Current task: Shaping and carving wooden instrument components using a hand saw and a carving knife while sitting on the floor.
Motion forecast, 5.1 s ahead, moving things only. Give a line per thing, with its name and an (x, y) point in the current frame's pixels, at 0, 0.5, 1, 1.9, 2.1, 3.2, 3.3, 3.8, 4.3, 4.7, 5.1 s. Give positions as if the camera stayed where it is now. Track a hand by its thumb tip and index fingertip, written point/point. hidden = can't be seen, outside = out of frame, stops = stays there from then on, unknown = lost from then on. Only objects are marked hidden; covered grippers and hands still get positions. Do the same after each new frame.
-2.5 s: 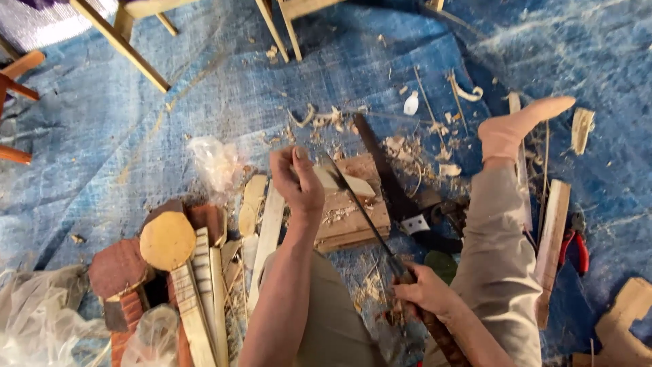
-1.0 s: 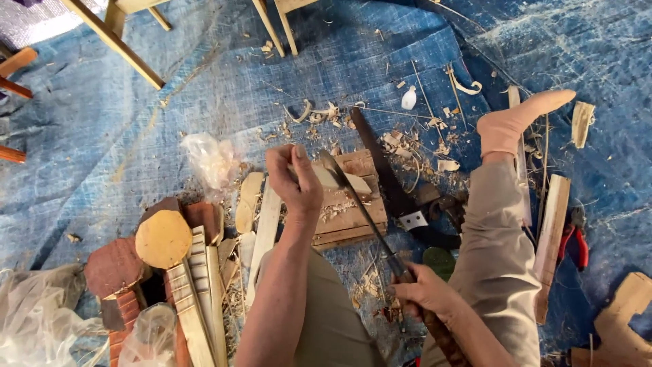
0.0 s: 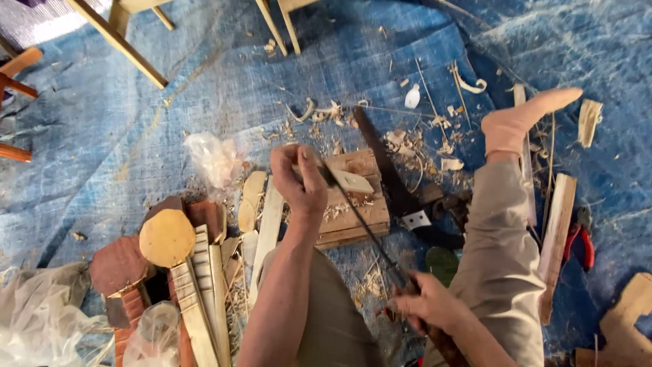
long carving knife with wooden handle: (393, 268) (391, 264) (394, 258) (395, 261) (394, 261) (401, 258) (401, 260) (396, 261) (387, 262) (390, 266) (398, 252)
pale flat tapered wooden piece: (336, 178) (333, 182) (331, 181) (332, 180) (332, 181) (328, 182) (328, 182) (332, 184) (321, 198) (321, 198) (326, 187)
left hand: (304, 150)/(306, 157) (301, 151)/(303, 158) (302, 152)/(303, 157) (301, 151)/(301, 159) (302, 153)/(303, 157) (302, 150)/(303, 158) (304, 149)/(304, 157) (295, 151)/(298, 155) (288, 154)/(295, 160) (281, 151)/(287, 164) (292, 150)/(296, 158)
right hand: (394, 300)/(398, 293) (392, 299)/(395, 292) (391, 289)/(400, 286) (393, 296)/(397, 290) (391, 287)/(399, 286) (392, 282)/(401, 279) (392, 282)/(400, 279) (392, 288)/(392, 276) (381, 287)/(387, 287) (386, 289)/(390, 291) (394, 276)/(398, 279)

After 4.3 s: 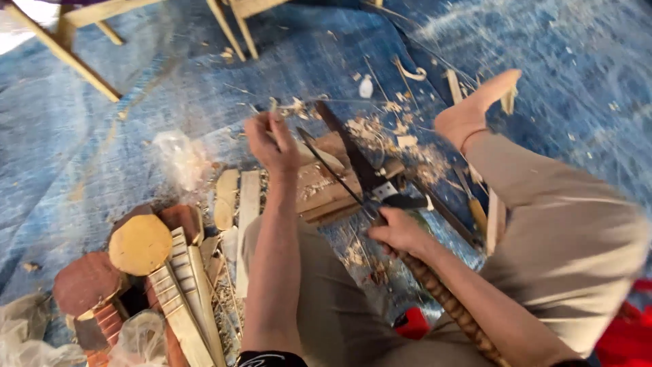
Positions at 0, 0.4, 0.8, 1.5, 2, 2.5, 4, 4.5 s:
long carving knife with wooden handle: (371, 213) (374, 215) (379, 204) (383, 198) (374, 209) (374, 201) (366, 208) (369, 210)
pale flat tapered wooden piece: (307, 153) (309, 147) (309, 143) (314, 131) (308, 137) (309, 136) (300, 136) (298, 141)
right hand: (370, 236)/(374, 235) (374, 236)/(378, 237) (379, 225)/(382, 227) (375, 213)/(375, 212) (372, 227)/(379, 223) (370, 221)/(381, 215) (365, 229)/(370, 227) (368, 229)/(374, 226)

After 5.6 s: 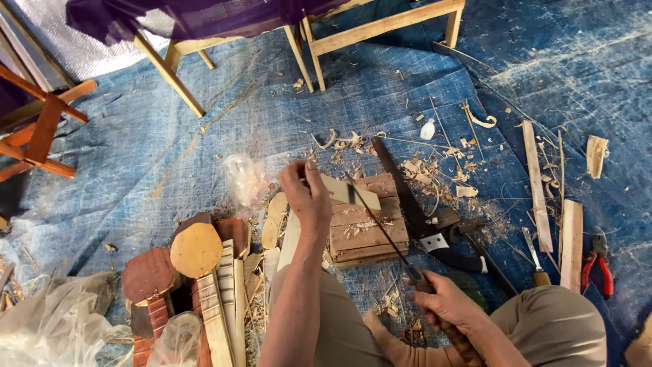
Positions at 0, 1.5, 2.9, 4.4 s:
left hand: (310, 164)/(307, 163) (305, 175)/(310, 173) (318, 171)/(323, 171) (312, 170)/(318, 171)
right hand: (409, 295)/(407, 285) (398, 299)/(396, 293) (397, 295)/(402, 291) (394, 295)/(404, 291)

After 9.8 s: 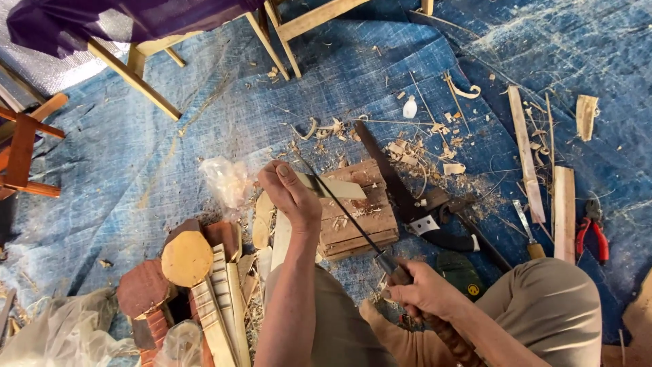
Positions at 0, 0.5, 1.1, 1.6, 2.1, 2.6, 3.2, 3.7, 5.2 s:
long carving knife with wooden handle: (386, 261) (386, 260) (393, 255) (383, 258) (392, 254) (385, 254) (377, 258) (381, 258) (391, 249)
right hand: (386, 289)/(392, 284) (386, 290)/(390, 284) (388, 282)/(396, 278) (384, 289)/(386, 283) (387, 284)/(392, 277) (380, 280)/(388, 277) (382, 289)/(385, 284) (381, 285)/(385, 280) (384, 274)/(394, 273)

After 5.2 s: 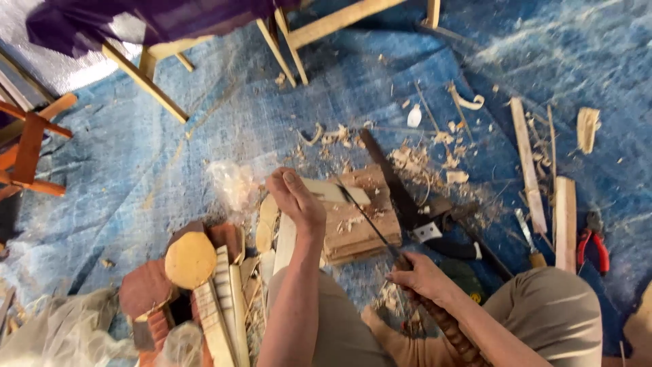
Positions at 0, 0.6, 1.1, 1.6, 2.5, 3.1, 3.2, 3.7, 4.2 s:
long carving knife with wooden handle: (395, 254) (405, 257) (381, 261) (381, 258) (385, 254) (383, 258) stops
right hand: (388, 279)/(398, 278) (394, 279)/(406, 279) (379, 291)/(384, 285) (382, 287)/(385, 282) stops

